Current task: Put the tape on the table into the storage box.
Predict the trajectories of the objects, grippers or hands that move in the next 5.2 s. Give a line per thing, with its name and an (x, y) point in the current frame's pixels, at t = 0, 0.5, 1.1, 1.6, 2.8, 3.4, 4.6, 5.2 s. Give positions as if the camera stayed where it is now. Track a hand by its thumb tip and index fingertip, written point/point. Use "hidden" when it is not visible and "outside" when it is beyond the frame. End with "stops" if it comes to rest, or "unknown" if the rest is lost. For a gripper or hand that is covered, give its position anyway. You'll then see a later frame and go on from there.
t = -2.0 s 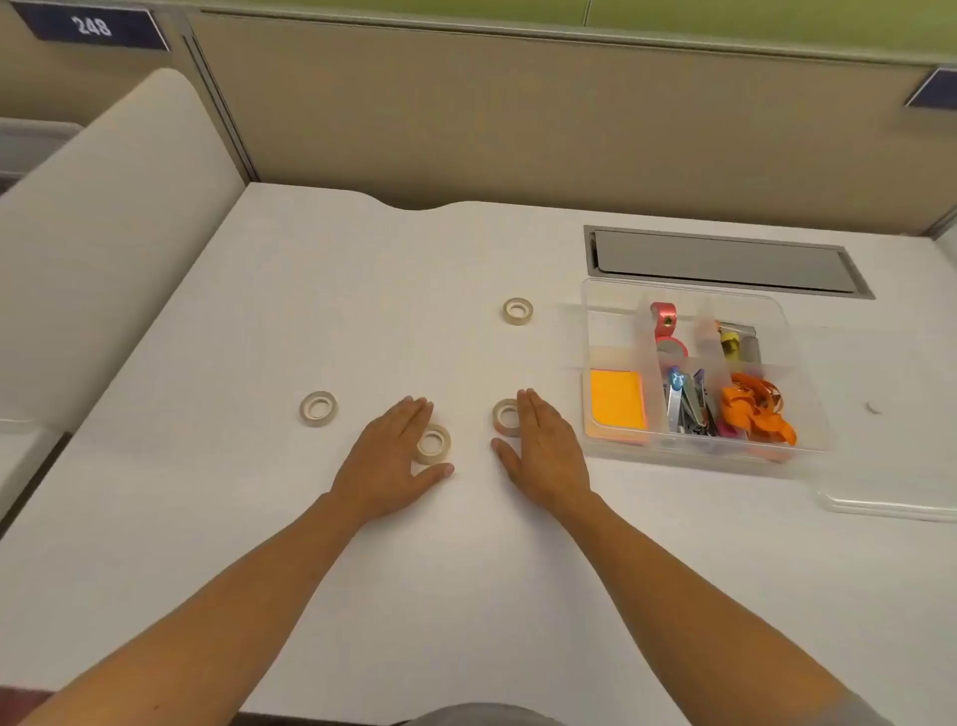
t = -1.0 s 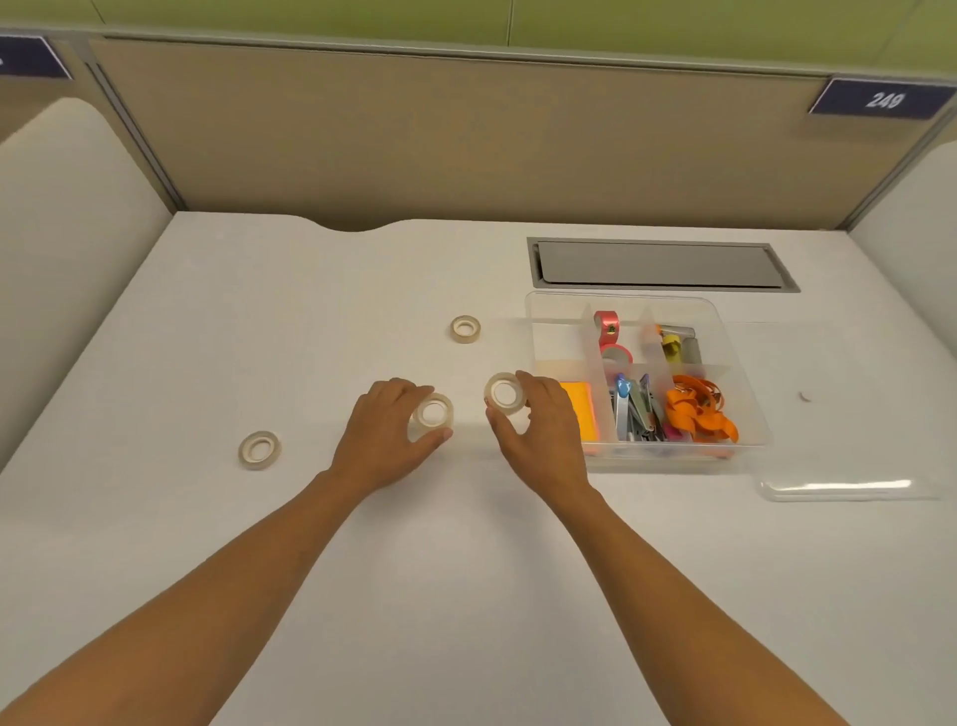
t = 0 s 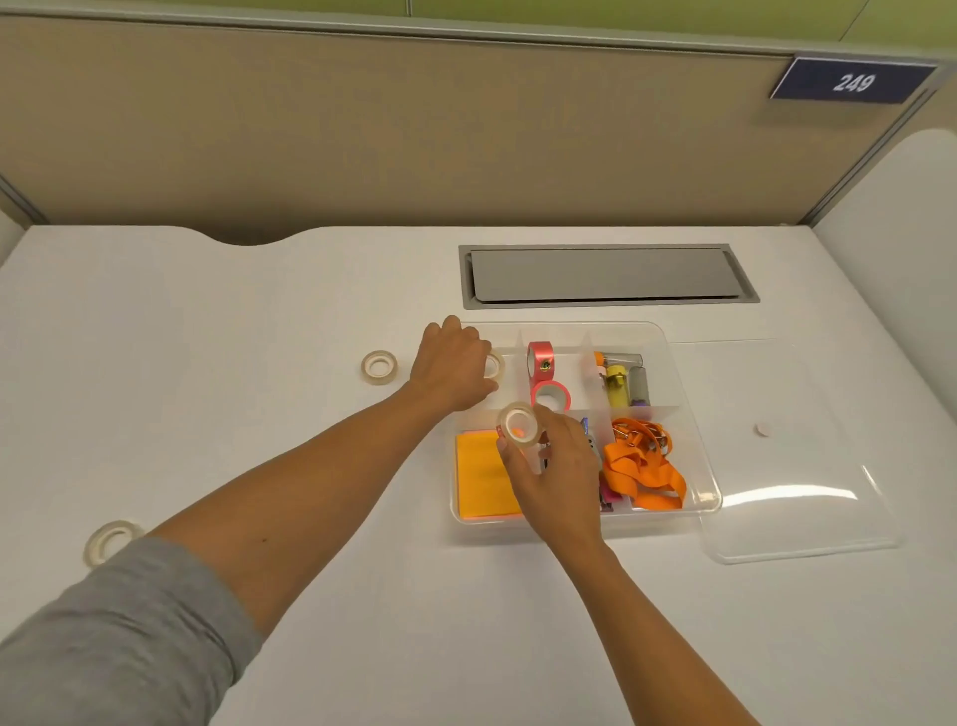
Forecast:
small beige tape roll: (520, 424) (513, 422) (487, 390) (486, 399) stops
small beige tape roll: (114, 545) (114, 545) (114, 545) (114, 545) (114, 545) hidden (344, 423) hidden
small beige tape roll: (380, 365) (380, 365) (380, 365) (380, 365) (380, 365) hidden (469, 366) (551, 376)
left hand: (500, 377)/(478, 354) (488, 370)/(478, 346) (452, 395)/(440, 371) (453, 397)/(442, 373) (428, 383)/(414, 375) (184, 507)/(142, 476) (362, 433)/(350, 399) (489, 376)/(490, 345)
right hand: (505, 434)/(524, 406) (499, 432)/(519, 404) (478, 403)/(494, 379) (493, 404)/(490, 385) (474, 367)/(474, 347) (343, 394)/(361, 346) (444, 374)/(465, 344) (531, 375)/(554, 349)

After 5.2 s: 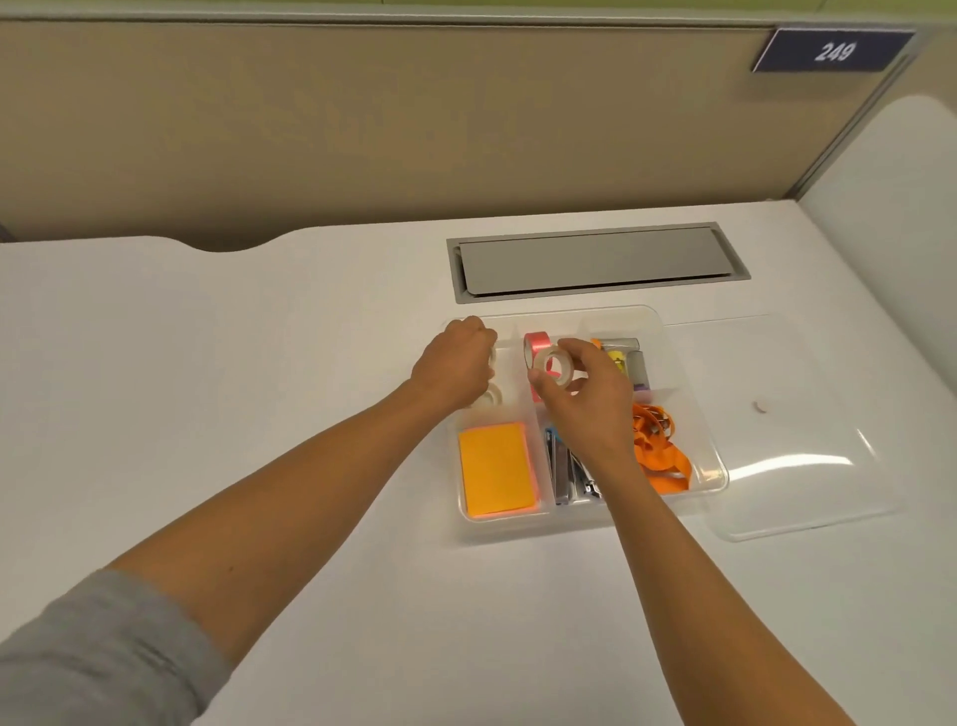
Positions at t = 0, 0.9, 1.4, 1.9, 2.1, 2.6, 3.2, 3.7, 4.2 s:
small beige tape roll: (553, 367) (553, 379) (545, 375) (512, 363) (494, 379) hidden hidden hidden hidden
left hand: (490, 371)/(489, 340) (501, 372)/(498, 344) (511, 365)/(496, 342) (459, 365)/(440, 346) (458, 373)/(441, 356) stops
right hand: (533, 367)/(555, 340) (534, 382)/(555, 355) (523, 377)/(547, 348) (489, 368)/(510, 340) (471, 386)/(494, 364) (463, 402)/(487, 363) (464, 402)/(489, 336) (454, 401)/(483, 352) (463, 362)/(484, 354)

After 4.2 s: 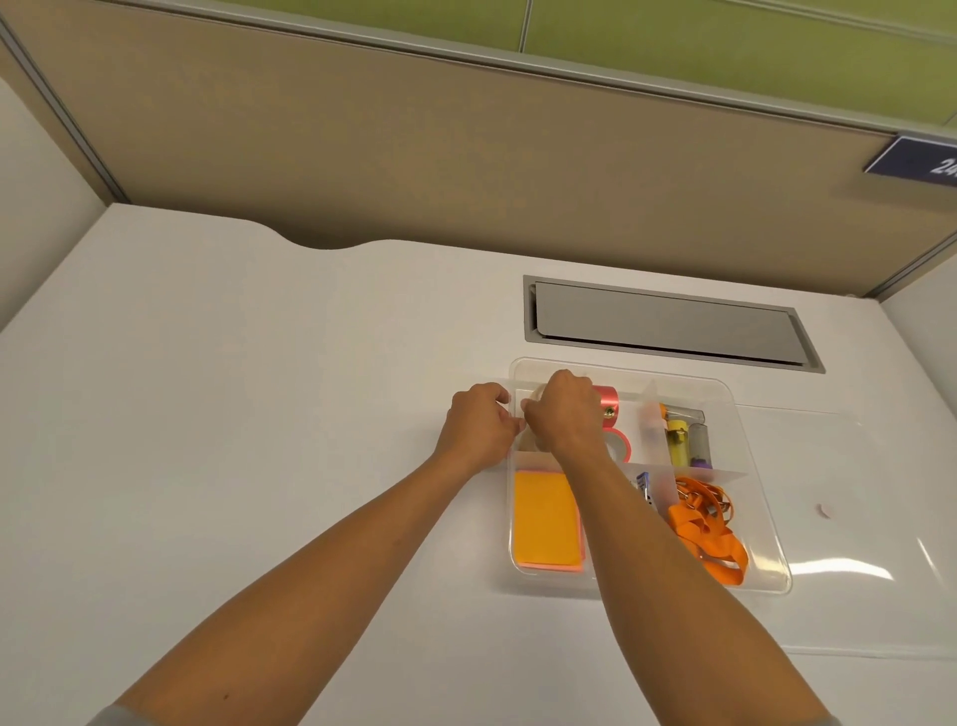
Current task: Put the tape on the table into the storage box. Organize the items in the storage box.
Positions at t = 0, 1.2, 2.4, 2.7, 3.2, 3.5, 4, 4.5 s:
left hand: (524, 418)/(507, 395) (527, 409)/(497, 393) (515, 513)/(508, 501) (515, 503)/(508, 499) (518, 461)/(506, 458) (517, 463)/(509, 461) (517, 462)/(504, 457) (517, 462)/(504, 453)
right hand: (525, 401)/(547, 397) (543, 381)/(567, 362) (770, 571)/(786, 550) (693, 500)/(702, 474) (562, 433)/(569, 409) (546, 437)/(550, 424) (537, 436)/(548, 402) (540, 436)/(551, 400)

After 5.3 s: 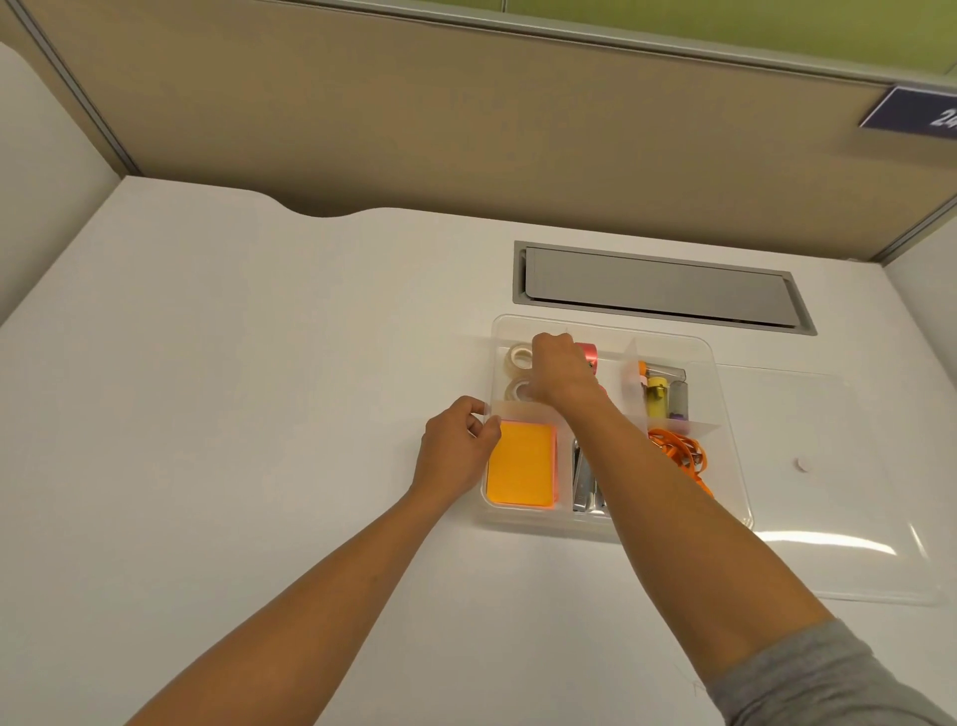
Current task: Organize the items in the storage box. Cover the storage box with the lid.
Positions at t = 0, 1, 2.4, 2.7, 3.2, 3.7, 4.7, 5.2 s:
clear plastic lid: (806, 473) (806, 473) (806, 473) (806, 473) (806, 473) (806, 473) (851, 425) (690, 344)
left hand: (496, 408)/(484, 403) (496, 409)/(484, 403) (497, 409)/(483, 407) (501, 405)/(484, 416) (498, 435)/(481, 415) (496, 461)/(486, 440) (501, 460)/(484, 442) (486, 353)/(495, 365)
right hand: (526, 390)/(534, 360) (497, 395)/(523, 363) (500, 358)/(529, 351) (563, 324)/(582, 310) (803, 502)/(850, 493) (844, 548)/(941, 572) outside (891, 460)/(881, 437)

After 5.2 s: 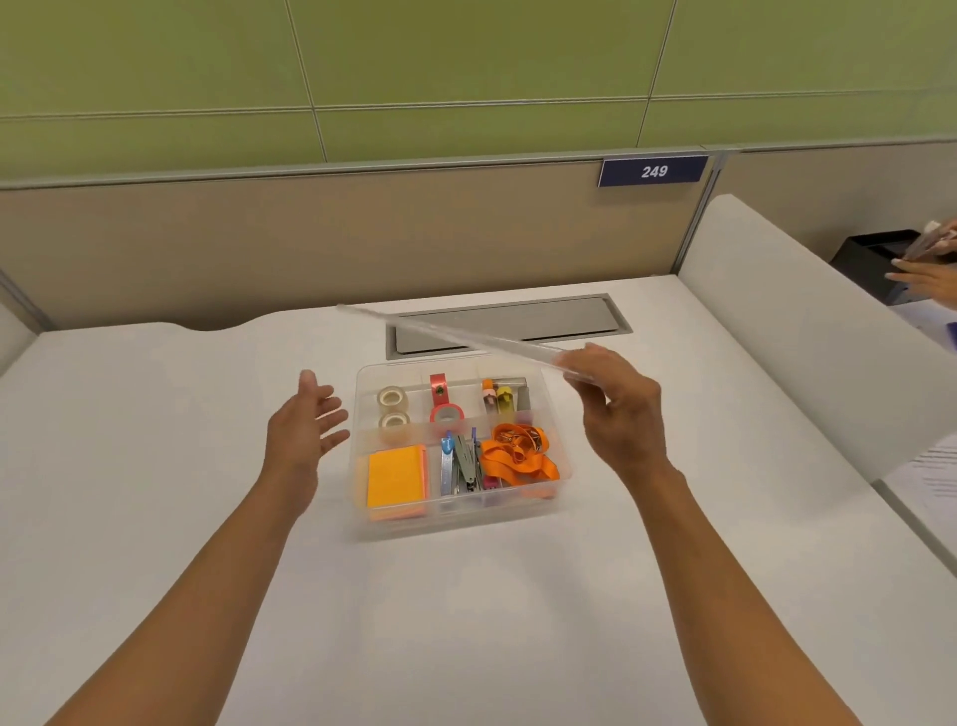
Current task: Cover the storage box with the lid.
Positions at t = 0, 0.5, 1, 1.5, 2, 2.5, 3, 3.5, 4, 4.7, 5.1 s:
clear plastic lid: (467, 340) (445, 390) (455, 419) (456, 423) (456, 425) (458, 433) (460, 436) (462, 438) (461, 437) (459, 436) (457, 426)
left hand: (306, 374)/(333, 390) (337, 422)/(333, 412) (356, 458)/(346, 441) (362, 469)/(351, 453) (374, 426)/(350, 409) (388, 382)/(363, 364) (373, 371)/(365, 365) (368, 361)/(365, 366) (366, 359)/(360, 372) (358, 347)/(357, 379) (341, 423)/(336, 453)
right hand: (578, 373)/(564, 359) (541, 428)/(531, 399) (536, 480)/(538, 430) (544, 481)/(531, 436) (526, 404)/(536, 384) (501, 366)/(517, 346) (500, 369)/(519, 347) (517, 360)/(520, 348) (534, 361)/(530, 353) (547, 351)/(535, 381) (567, 397)/(568, 428)

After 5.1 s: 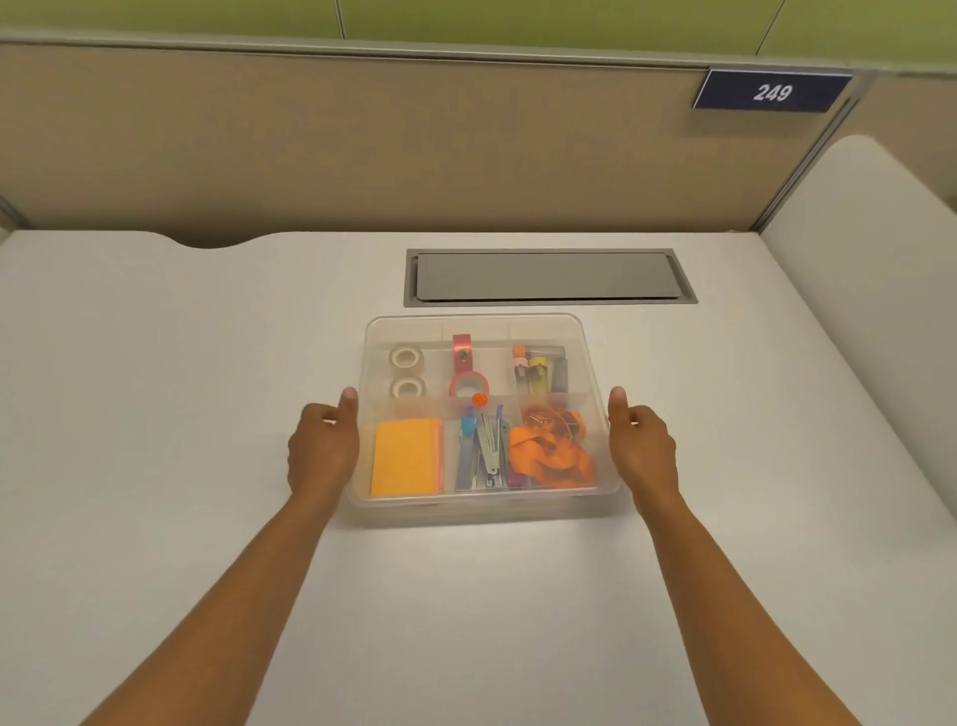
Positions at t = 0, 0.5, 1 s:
left hand: (346, 391)/(339, 421) (356, 422)/(354, 454) (364, 421)/(355, 438)
right hand: (621, 390)/(612, 421) (614, 418)/(604, 441) (612, 420)/(611, 430)

